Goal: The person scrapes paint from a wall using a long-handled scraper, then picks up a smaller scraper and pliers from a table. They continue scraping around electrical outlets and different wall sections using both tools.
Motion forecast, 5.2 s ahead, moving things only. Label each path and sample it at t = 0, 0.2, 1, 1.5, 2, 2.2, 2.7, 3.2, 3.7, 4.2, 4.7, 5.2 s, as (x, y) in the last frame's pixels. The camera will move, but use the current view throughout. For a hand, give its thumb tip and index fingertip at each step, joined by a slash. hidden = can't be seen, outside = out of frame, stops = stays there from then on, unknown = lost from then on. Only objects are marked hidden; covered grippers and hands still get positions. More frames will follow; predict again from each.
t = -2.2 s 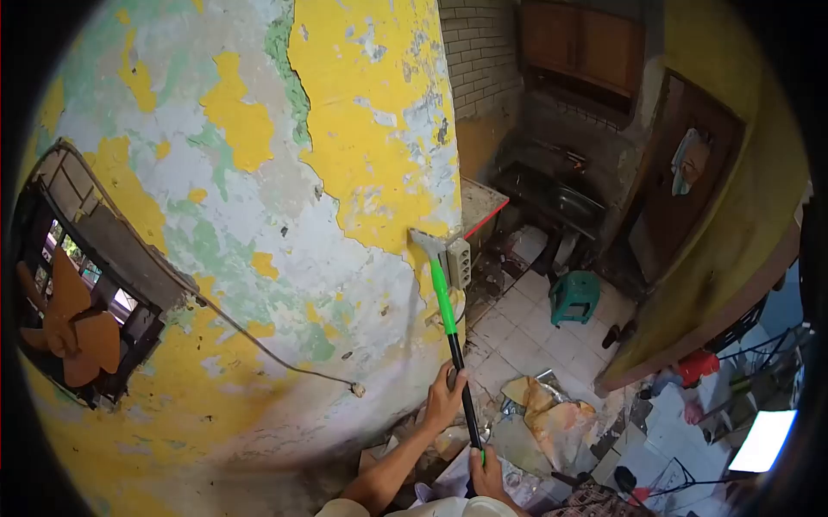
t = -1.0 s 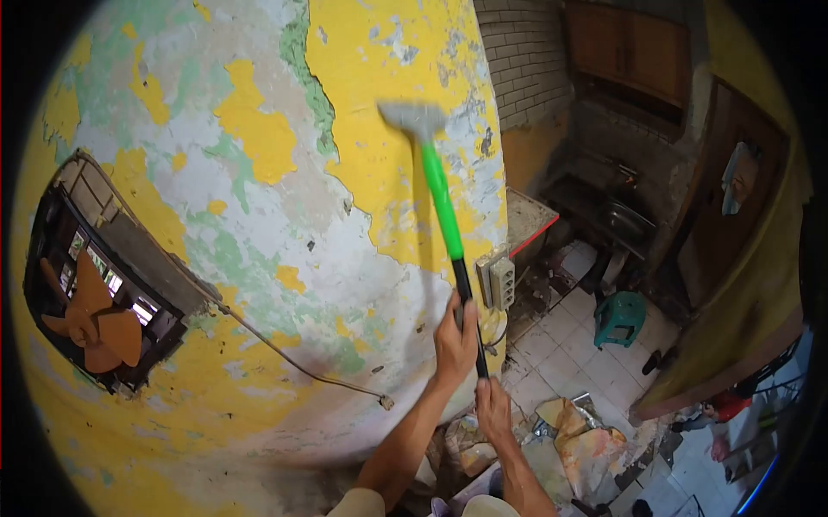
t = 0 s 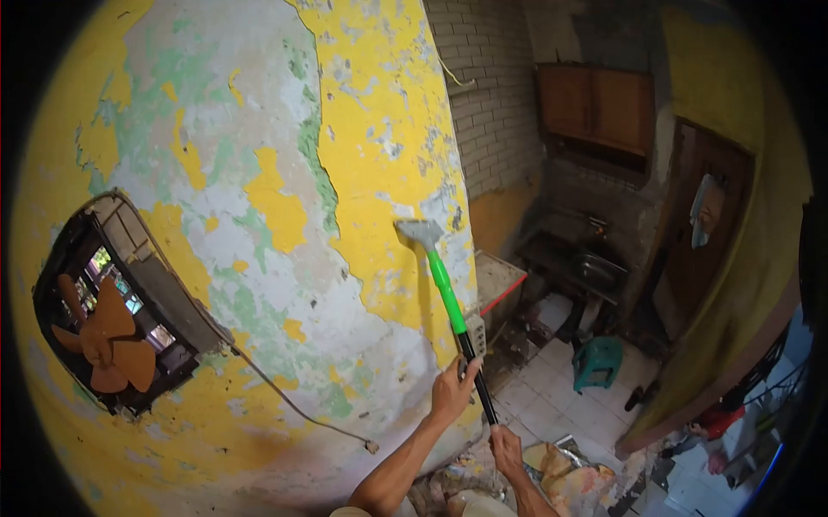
long green and black scraper: (462, 336) (476, 322) (491, 133) (483, 66) outside outside outside outside outside (416, 167) outside outside
red-handled pliers: hidden hidden (220, 334) (221, 341) (219, 343) (218, 343) (217, 342) (215, 341) (216, 344) (218, 345) (216, 357) hidden
left hand: (476, 362)/(469, 358) (449, 392)/(443, 377) (257, 277)/(232, 233) (255, 281)/(233, 235) (244, 289)/(232, 239) (242, 287)/(230, 238) (237, 293)/(232, 241) (234, 297)/(229, 239) (236, 298)/(231, 241) (255, 285)/(233, 241) (241, 303)/(234, 256) outside/(349, 513)
right hand: (496, 428)/(493, 444) (504, 413)/(501, 428) (536, 247)/(537, 275) (541, 174)/(541, 216) (503, 19)/(516, 71) outside/(500, 10) outside/(468, 6) outside/(393, 1) (449, 13)/(419, 61) (466, 382)/(459, 366) (407, 184)/(425, 126) (307, 26)/outside

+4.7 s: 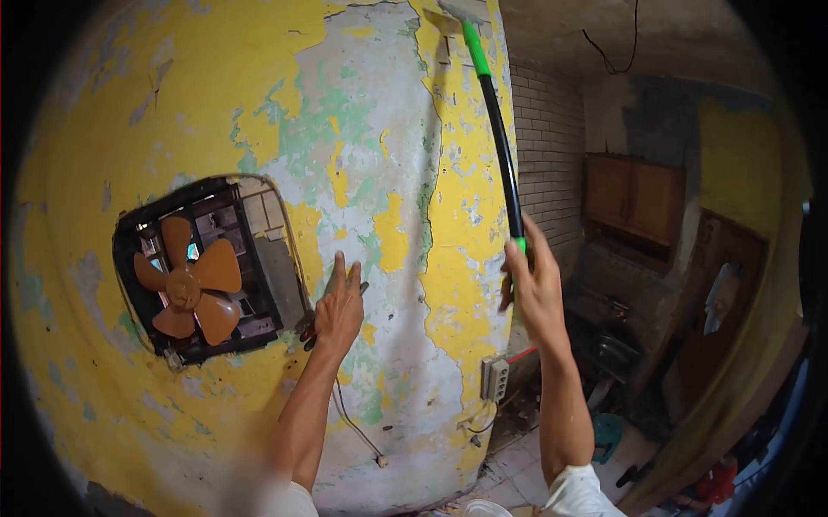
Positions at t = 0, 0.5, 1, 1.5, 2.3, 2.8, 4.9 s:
long green and black scraper: (489, 90) (438, 56) (415, 61) (397, 46) (415, 63) (409, 40) hidden
red-handled pliers: (310, 332) hidden hidden hidden hidden hidden (312, 279)
left hand: (347, 298)/(352, 263) (355, 516)/(346, 512) outside outside (371, 512)/(367, 512) (383, 499)/(380, 501) (328, 250)/(320, 226)
right hand: (511, 245)/(519, 218) (497, 170)/(509, 138) (471, 175)/(491, 140) (439, 153)/(460, 120) (455, 175)/(470, 139) (471, 140)/(488, 111) (489, 271)/(500, 246)

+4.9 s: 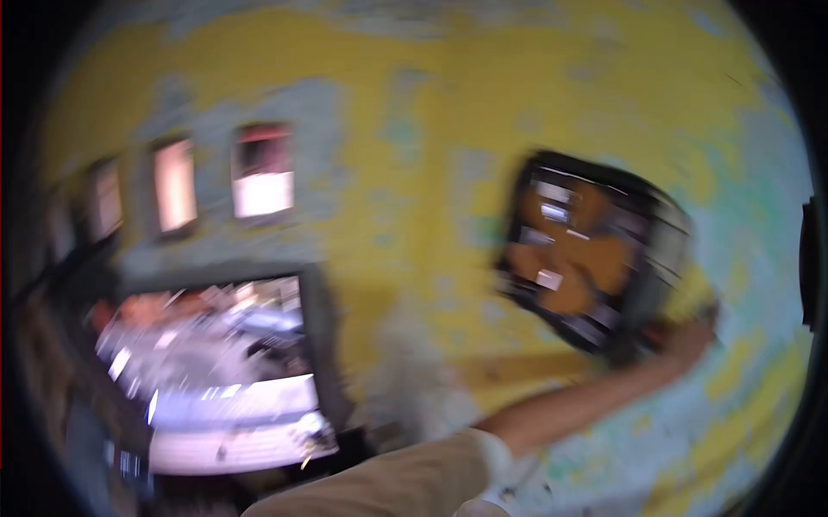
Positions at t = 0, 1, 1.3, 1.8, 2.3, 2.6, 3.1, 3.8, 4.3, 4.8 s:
red-handled pliers: (657, 336) (644, 338) hidden hidden hidden hidden hidden hidden hidden (539, 491)
left hand: (687, 326)/(698, 299) (703, 344)/(721, 306) (704, 341)/(721, 304) (672, 377)/(672, 357) (673, 396)/(676, 374) (689, 410)/(691, 389) outside outside outside (535, 508)/outside

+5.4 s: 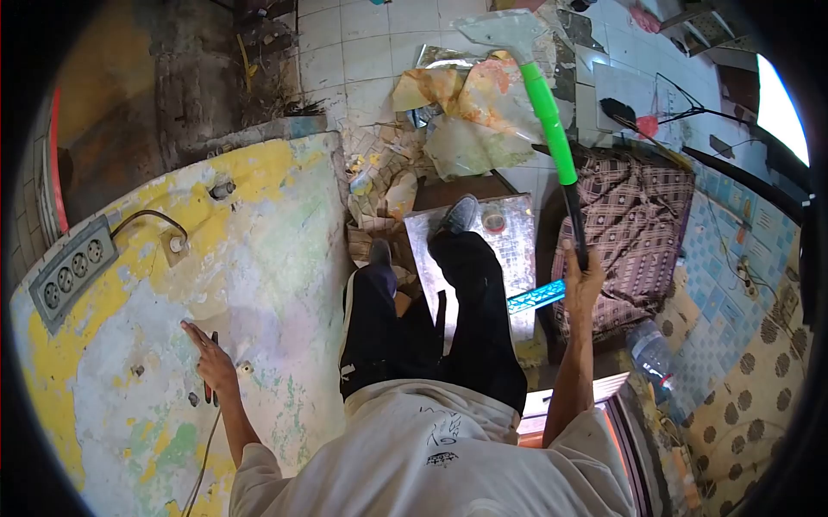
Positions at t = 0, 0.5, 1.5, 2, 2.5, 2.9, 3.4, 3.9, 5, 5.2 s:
long green and black scraper: (569, 187) (626, 139) (601, 136) (571, 145) (551, 102) (528, 48) (464, 85) (465, 255) (442, 275) (446, 266)
red-handled pliers: (210, 384) (231, 336) (274, 260) (277, 227) (282, 197) (281, 189) (324, 79) outside (478, 172) (494, 168)
left hand: (205, 351)/(187, 326) (208, 332)/(190, 317) (275, 237)/(276, 225) (277, 235)/(278, 224) (288, 167)/(294, 162) (286, 163)/(292, 162) (294, 127)/(296, 128) (397, 9)/(388, 10) (507, 190)/(495, 181) (523, 185)/(511, 178)
right hand: (567, 244)/(571, 253) (597, 193)/(602, 187) (492, 236)/(495, 242) (465, 239)/(470, 248) (439, 161)/(445, 172) (436, 87)/(445, 100) (441, 109)/(446, 121) (441, 192)/(436, 196) (456, 255)/(449, 260) (457, 251)/(451, 261)

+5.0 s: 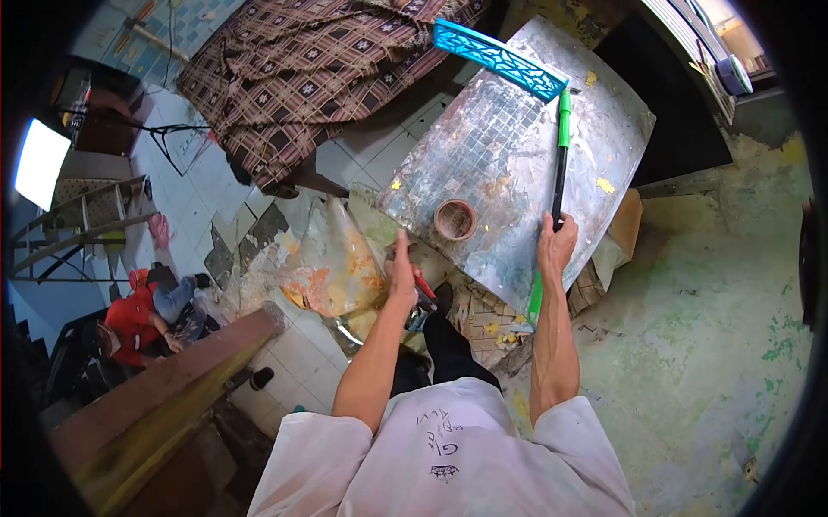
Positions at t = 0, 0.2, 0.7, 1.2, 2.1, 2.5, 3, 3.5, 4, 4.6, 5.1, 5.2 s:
long green and black scraper: (560, 168) (548, 171) (541, 171) (541, 171) (541, 171) (541, 171) (541, 171) (541, 171) (541, 171) (541, 359) (526, 452) (543, 439)
red-handled pliers: (419, 280) (396, 265) (420, 274) (424, 282) (407, 306) (384, 332) (359, 345) (352, 350) stops
small paint-stained table: (520, 168) (520, 168) (519, 183) (515, 182) (508, 202) (493, 224) (486, 237) (483, 245) (475, 245) (479, 252) stops
left hand: (404, 230)/(411, 243) (379, 215)/(389, 228) (414, 214)/(420, 240) (427, 223)/(428, 244) (405, 258)/(413, 270) (383, 287)/(390, 294) (353, 299)/(364, 310) (350, 301)/(356, 313) (348, 303)/(355, 314) (350, 300)/(358, 308) (350, 305)/(355, 318) (350, 304)/(356, 316)
right hand: (546, 214)/(558, 213) (540, 218)/(559, 213) (587, 268)/(565, 255) (583, 268)/(560, 265) (561, 306)/(538, 299) (538, 337)/(519, 325) (509, 350)/(494, 344) (504, 358)/(482, 348) (458, 369)/(480, 368) (472, 434)/(479, 426) (458, 481)/(464, 476) (476, 469)/(483, 465)

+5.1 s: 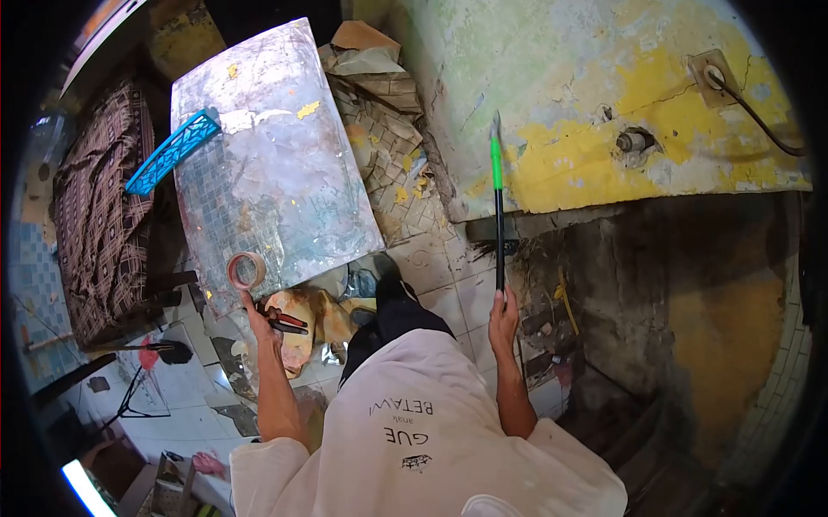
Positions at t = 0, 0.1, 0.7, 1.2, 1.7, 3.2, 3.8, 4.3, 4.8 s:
long green and black scraper: (499, 200) (491, 176) (464, 136) (475, 183) (437, 146) (440, 139) (422, 101) (529, 213) (547, 242)
left hand: (240, 292)/(263, 299) (240, 292)/(262, 297) (241, 295)/(255, 295) (243, 295)/(256, 295) (242, 304)/(256, 301) (242, 316)/(252, 309) (239, 315)/(247, 309) (241, 297)/(254, 296) (240, 291)/(255, 289)
right hand: (498, 291)/(503, 284) (492, 264)/(498, 256) (475, 205)/(480, 200) (475, 259)/(474, 263) (428, 204)/(429, 209) (449, 192)/(449, 198) (432, 148)/(430, 155) (511, 321)/(512, 315) (508, 349)/(506, 339)

